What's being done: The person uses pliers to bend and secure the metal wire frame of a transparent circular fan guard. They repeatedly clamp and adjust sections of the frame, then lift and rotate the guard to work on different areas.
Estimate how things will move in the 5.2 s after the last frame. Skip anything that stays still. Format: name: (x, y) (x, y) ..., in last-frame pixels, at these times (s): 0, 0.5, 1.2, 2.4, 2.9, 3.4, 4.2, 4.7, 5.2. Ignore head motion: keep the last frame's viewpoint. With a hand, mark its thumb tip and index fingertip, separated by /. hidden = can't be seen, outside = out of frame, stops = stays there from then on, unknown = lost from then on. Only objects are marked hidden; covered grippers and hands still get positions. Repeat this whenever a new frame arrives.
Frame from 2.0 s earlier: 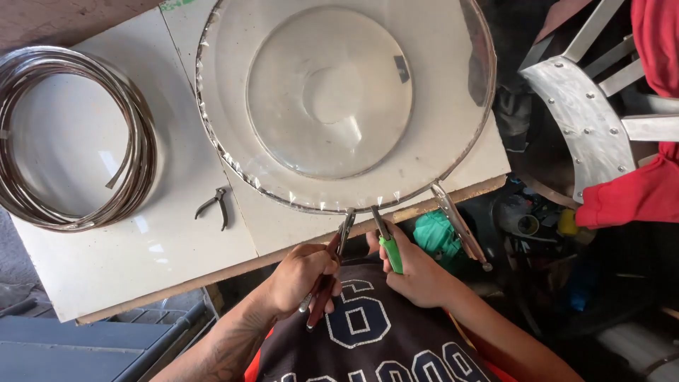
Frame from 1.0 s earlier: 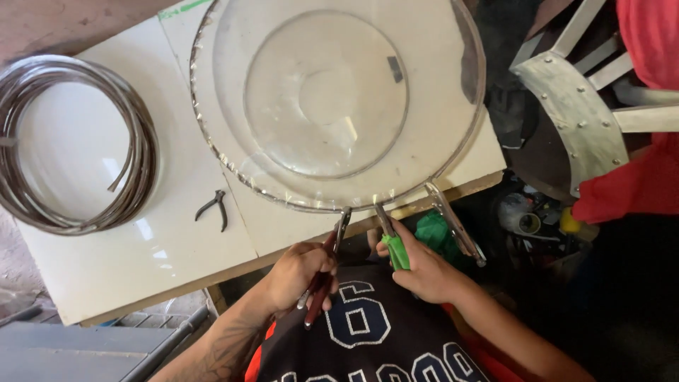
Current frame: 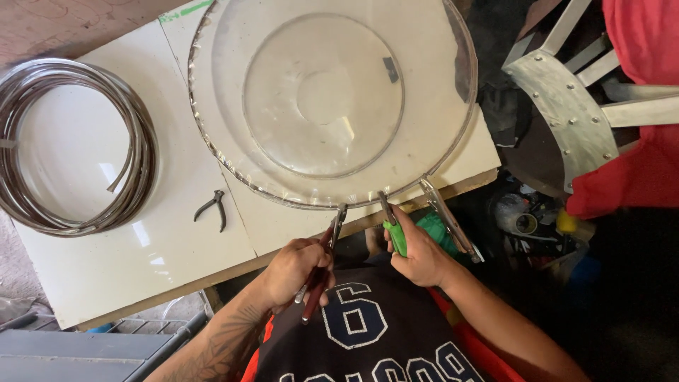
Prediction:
red-handled pliers: (324, 261) (322, 260) (326, 260) (296, 243) (297, 243) (309, 240) (313, 243) (316, 241) (280, 243)
green-handled pliers: (393, 227) (392, 229) (366, 235) (368, 233) (369, 232) (365, 234) stops
left hand: (322, 259)/(327, 273) (321, 260)/(325, 268) (326, 261)/(329, 270) (289, 276)/(294, 278) (294, 274)/(298, 276) (305, 271)/(316, 265) (304, 277)/(313, 278) (308, 276)/(315, 278) (279, 274)/(288, 274)
right hand: (396, 252)/(380, 210) (391, 257)/(388, 210) (369, 263)/(356, 211) (371, 260)/(358, 239) (370, 260)/(356, 225) (367, 266)/(350, 228) (363, 267)/(352, 219) (363, 265)/(353, 218) (365, 264)/(352, 242)

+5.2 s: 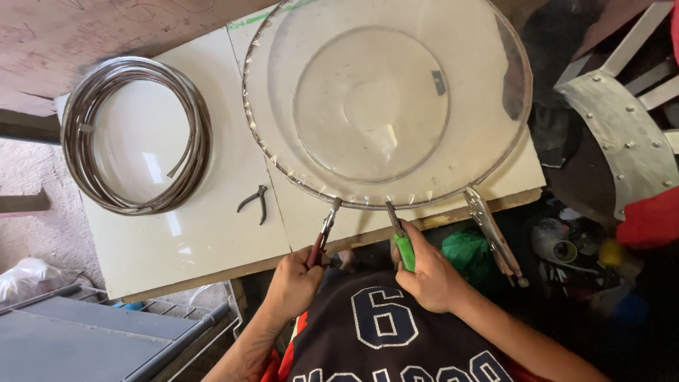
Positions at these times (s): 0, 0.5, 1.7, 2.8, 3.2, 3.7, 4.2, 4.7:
transparent round guard with metal rim: (387, 87) (389, 85) (405, 84) (403, 84) stops
red-handled pliers: (320, 240) (319, 233) (323, 242) (327, 233) (329, 234) (330, 235) (338, 236) (336, 235)
green-handled pliers: (401, 240) (408, 238) (408, 237) (406, 234) (403, 235) (398, 238) (382, 238) (380, 234)
left hand: (317, 269)/(325, 270) (314, 260)/(328, 236) (325, 239)/(333, 247) (335, 227)/(337, 236) (337, 227)/(338, 236) (338, 231)/(340, 238) (347, 234)/(350, 242) (347, 237)/(347, 242)
right hand: (402, 268)/(390, 245) (408, 269)/(391, 232) (409, 266)/(406, 216) (406, 257)/(404, 212) (402, 258)/(402, 217) (396, 262)/(397, 219) (378, 259)/(383, 220) (373, 249)/(372, 242)

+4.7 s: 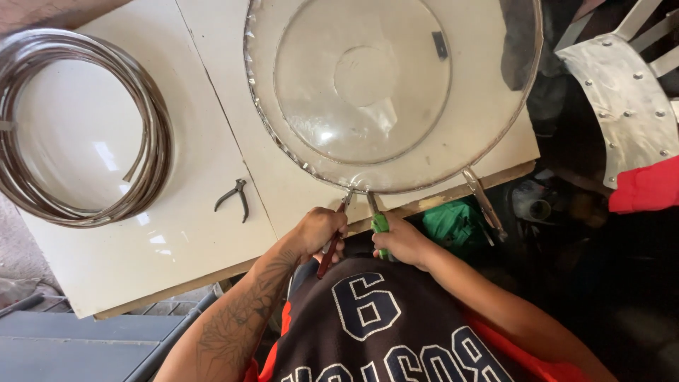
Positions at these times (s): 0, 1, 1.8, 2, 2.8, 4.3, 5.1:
transparent round guard with metal rim: (393, 53) (388, 51) (395, 52) (399, 52) (408, 52) (389, 58) (389, 53)
red-handled pliers: (334, 232) (333, 233) (302, 216) (291, 210) (278, 205) (259, 190) (255, 177)
green-handled pliers: (379, 224) (383, 225) (393, 226) (396, 226) (391, 224) (450, 244) (450, 238)
left hand: (347, 234)/(346, 238) (346, 233)/(346, 236) (307, 245)/(311, 231) (291, 242)/(296, 230) (285, 208)/(285, 212) (263, 224)/(274, 195) (243, 207)/(257, 203)
right hand: (373, 240)/(370, 232) (375, 232)/(374, 232) (388, 239)/(385, 234) (394, 237)/(387, 234) (387, 235)/(383, 227) (456, 252)/(425, 238) (461, 252)/(424, 236)

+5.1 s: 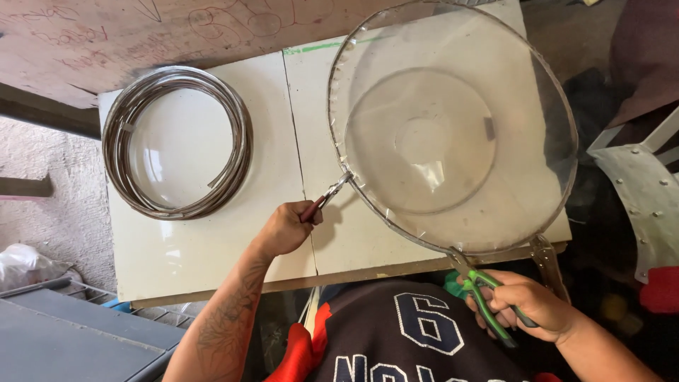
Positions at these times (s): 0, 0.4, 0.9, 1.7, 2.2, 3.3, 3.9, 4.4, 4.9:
transparent round guard with metal rim: (453, 126) (456, 123) (459, 128) (459, 147) (461, 150) (462, 148) (458, 164) stops
red-handled pliers: (319, 203) (318, 201) (312, 192) (324, 274) (319, 249) (312, 245) (312, 254) (300, 253) (379, 233)
green-handled pliers: (484, 291) (480, 288) (476, 287) (468, 298) (465, 295) (459, 284) (412, 255) (322, 241) (317, 243)
left hand: (304, 226)/(316, 225) (300, 222)/(320, 216) (295, 208)/(297, 217) (321, 294)/(330, 287) (319, 264)/(323, 260) (319, 265)/(322, 255) (321, 266)/(323, 261) (311, 280)/(299, 262) (354, 253)/(360, 239)
right hand: (494, 305)/(458, 286) (491, 301)/(456, 282) (484, 300)/(451, 279) (465, 310)/(466, 311) (460, 307)/(461, 309) (461, 301)/(456, 297) (414, 265)/(390, 227) (310, 247)/(321, 231) (395, 199)/(392, 225)

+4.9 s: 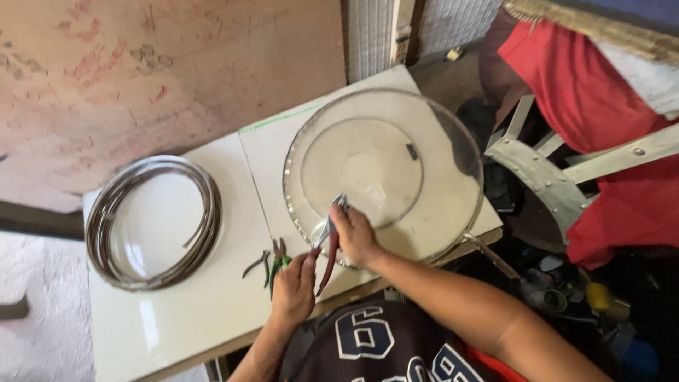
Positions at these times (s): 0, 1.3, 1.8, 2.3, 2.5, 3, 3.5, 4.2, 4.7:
red-handled pliers: (329, 239) (333, 257) (345, 236) (350, 234) (353, 228) (365, 235) (379, 256) (370, 223) (360, 228)
left hand: (309, 258)/(317, 250) (327, 233)/(330, 281) (338, 241)/(341, 240) (334, 240)/(341, 235) (334, 240)/(340, 239) (342, 259)/(342, 250) (344, 255)/(349, 250) (346, 243)/(345, 228) (347, 246)/(345, 235)
right hand: (333, 207)/(339, 231) (340, 237)/(342, 255) (355, 207)/(360, 232) (340, 245)/(350, 240) (359, 243)/(358, 244) (379, 247)/(379, 240) (390, 249)/(387, 250) (377, 235)/(384, 226) (354, 235)/(354, 225)

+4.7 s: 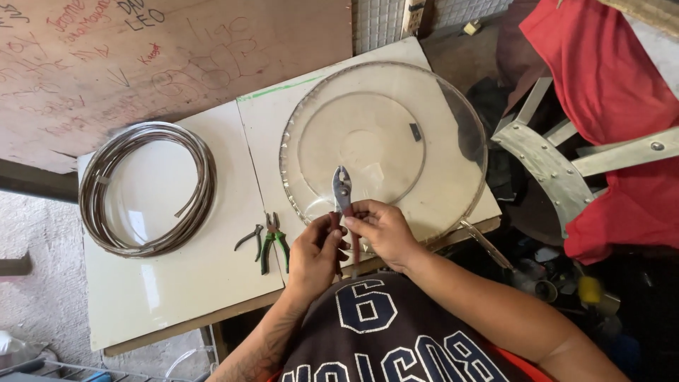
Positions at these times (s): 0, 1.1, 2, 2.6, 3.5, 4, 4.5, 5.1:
transparent round guard with metal rim: (383, 157) (383, 157) (379, 161) (370, 162) (321, 170) (319, 168) (367, 142) (331, 145)
red-handled pliers: (345, 215) (229, 245) (227, 251) stops
silver locking pliers: (486, 245) (486, 245) (481, 241) (474, 226) (487, 228) (478, 230) (451, 256) (327, 265)
left hand: (335, 231)/(334, 220) (242, 253)/(230, 240) (305, 217)/(288, 215) (289, 204)/(288, 208) (214, 219)/(208, 210) (216, 223)/(200, 209) (302, 228)/(296, 213) (336, 297)/(340, 292)
right hand: (343, 220)/(343, 210) (424, 268)/(424, 261) (469, 222)/(490, 218) (446, 233)/(473, 210) (469, 230)/(451, 205) (472, 227)/(447, 200) (442, 249)/(431, 218) (383, 237)/(377, 249)

